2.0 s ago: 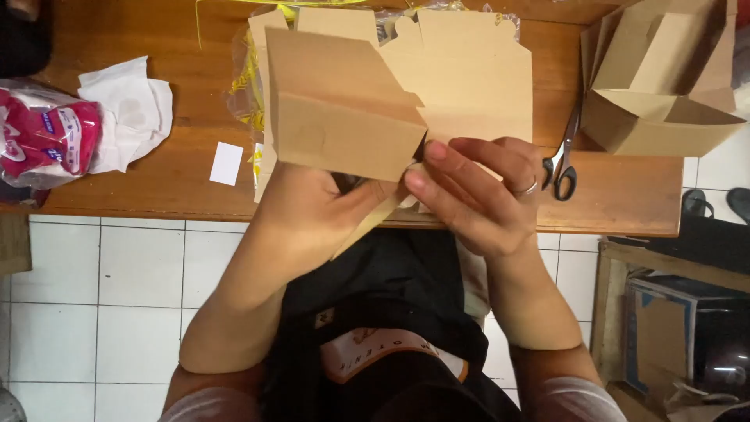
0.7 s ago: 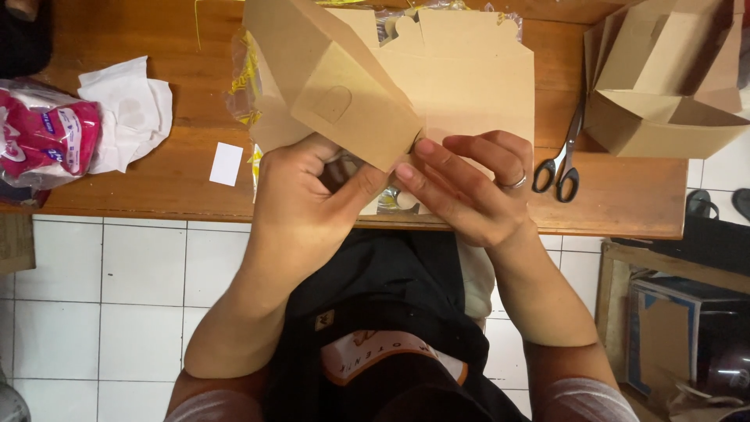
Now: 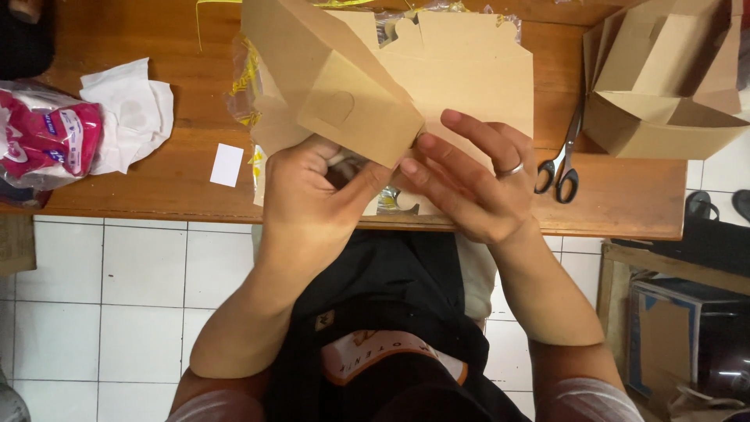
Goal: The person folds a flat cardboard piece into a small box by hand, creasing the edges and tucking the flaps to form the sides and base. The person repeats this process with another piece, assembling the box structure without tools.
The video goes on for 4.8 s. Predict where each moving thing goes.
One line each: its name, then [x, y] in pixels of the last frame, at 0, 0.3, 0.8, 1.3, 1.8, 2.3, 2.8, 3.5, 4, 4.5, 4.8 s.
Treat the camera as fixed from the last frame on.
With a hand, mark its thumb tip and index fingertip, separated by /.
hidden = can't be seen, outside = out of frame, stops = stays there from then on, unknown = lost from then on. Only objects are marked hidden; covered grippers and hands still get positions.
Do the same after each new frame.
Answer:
brown cardboard folding box: [346, 96] [346, 92] [347, 94] [331, 98] [355, 130] [337, 129] [334, 125] [324, 125] [296, 127] [335, 134] [339, 122]
left hand: [393, 154]/[375, 181] [392, 147]/[366, 185] [389, 152]/[358, 186] [382, 151]/[365, 178] [395, 169]/[398, 140] [385, 158]/[331, 195] [381, 163]/[367, 173] [365, 148]/[369, 119] [335, 144]/[311, 118] [411, 191]/[379, 160] [390, 174]/[410, 173]
right hand: [396, 164]/[406, 162] [398, 160]/[403, 161] [401, 167]/[406, 160] [388, 161]/[394, 160] [416, 165]/[414, 171] [394, 183]/[390, 179] [409, 180]/[400, 170] [386, 145]/[389, 130] [396, 250]/[393, 176] [426, 192]/[446, 178] [434, 161]/[461, 167]

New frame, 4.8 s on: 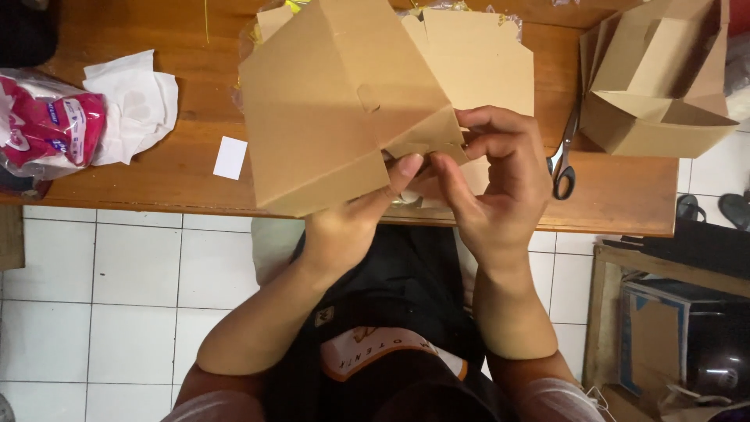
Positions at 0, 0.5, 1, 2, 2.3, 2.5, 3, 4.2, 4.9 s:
brown cardboard folding box: [346, 111] [342, 104] [349, 106] [457, 121] [436, 128] [432, 173] [437, 162] [472, 144] [475, 149]
left hand: [393, 166]/[414, 162] [418, 174]/[405, 143] [418, 176]/[408, 142] [412, 192]/[439, 150] [413, 144]/[438, 119] [418, 109]/[412, 196] [437, 130]/[453, 109] [491, 170]/[502, 135] [491, 160]/[489, 118]
right hand: [439, 150]/[466, 156] [435, 148]/[466, 151] [454, 160]/[457, 140] [562, 113]/[544, 65] [508, 142]/[506, 89] [460, 206]/[476, 137] [511, 164]/[520, 117] [540, 202]/[556, 157] [519, 151]/[555, 138]

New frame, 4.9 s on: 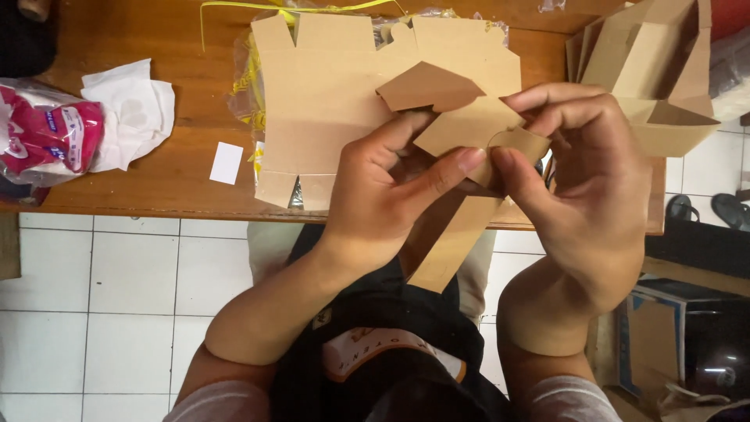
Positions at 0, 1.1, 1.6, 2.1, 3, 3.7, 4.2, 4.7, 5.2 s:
brown cardboard folding box: [463, 147] [462, 146] [405, 100] [373, 108] [360, 83] [372, 103] [437, 101] [412, 126] [417, 136]
left hand: [476, 156]/[475, 117] [469, 163]/[482, 145] [467, 219]/[492, 215] [379, 157]/[383, 170] [430, 83]/[402, 95] [447, 103]/[429, 113] [446, 158]/[469, 143] [324, 146]/[359, 126] [348, 99]/[347, 48]
right hand: [505, 148]/[538, 134] [528, 154]/[526, 118] [492, 191]/[579, 154] [441, 186]/[460, 149] [445, 147]/[437, 122] [449, 162]/[451, 139] [463, 153]/[535, 90] [476, 165]/[464, 123] [484, 108]/[491, 62]

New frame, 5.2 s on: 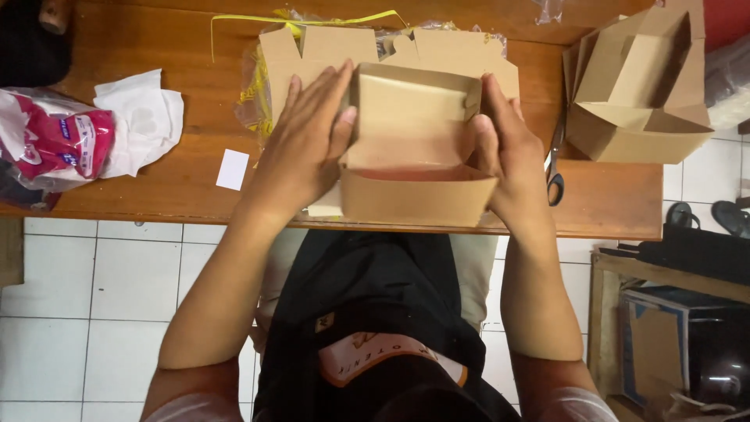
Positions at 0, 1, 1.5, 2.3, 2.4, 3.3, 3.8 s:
brown cardboard folding box: [417, 147] [417, 149] [416, 151] [419, 143] [420, 144] [441, 140] [444, 155]
left hand: [351, 111]/[351, 63] [370, 124]/[368, 86] [366, 123]/[374, 71] [386, 113]/[387, 57] [390, 107]/[389, 49] [381, 170]/[383, 176] [374, 123]/[383, 121]
right hand: [482, 120]/[489, 76] [455, 134]/[460, 85] [447, 118]/[454, 81] [439, 105]/[445, 58] [446, 99]/[460, 47] [494, 127]/[496, 125] [493, 137]/[489, 129]

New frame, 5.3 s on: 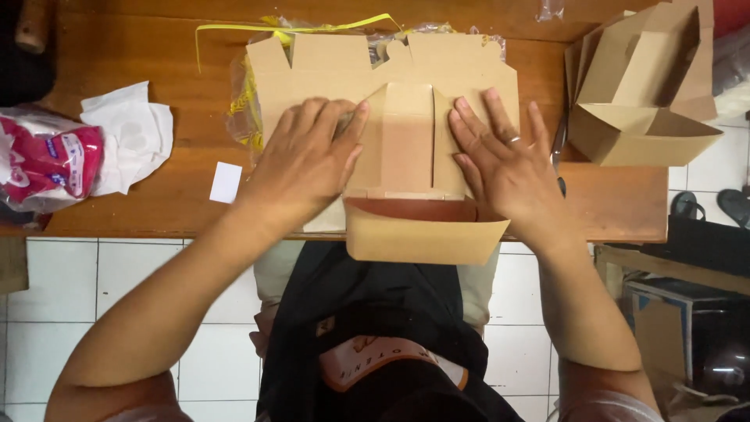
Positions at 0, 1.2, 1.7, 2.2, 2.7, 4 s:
left hand: [356, 152]/[368, 103] [380, 137]/[382, 82] [377, 138]/[362, 103] [379, 139]/[380, 86] [383, 137]/[384, 79] [306, 138]/[366, 143]
right hand: [460, 154]/[450, 114] [442, 132]/[433, 90] [443, 131]/[429, 87] [444, 133]/[429, 88] [441, 130]/[430, 86] [491, 176]/[485, 166]

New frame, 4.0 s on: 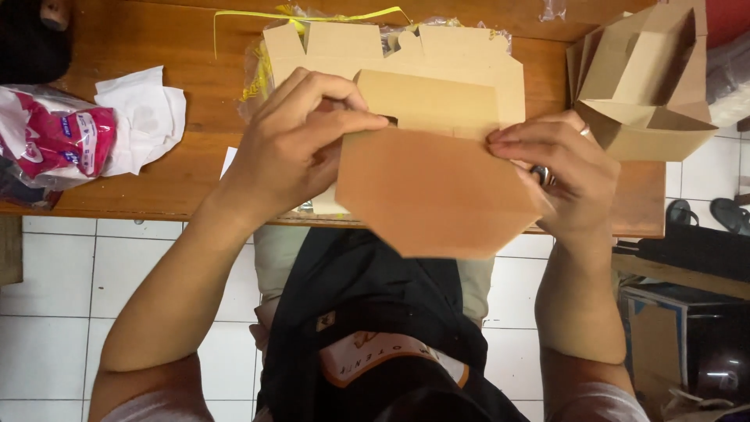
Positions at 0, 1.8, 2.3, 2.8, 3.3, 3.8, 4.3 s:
brown cardboard folding box: [436, 164] [679, 125] [651, 134] [632, 123] [653, 125] [648, 97] [648, 97]
flat die-cut cardboard sheet: [375, 64] [375, 64] [375, 64] [375, 64] [375, 64] [375, 64] [402, 117]
left hand: [325, 117]/[385, 120] [638, 101]/[655, 64] [601, 129]/[600, 87] [588, 138]/[587, 104] [622, 135]/[579, 148] [502, 182]/[508, 145] [351, 145]/[330, 98]

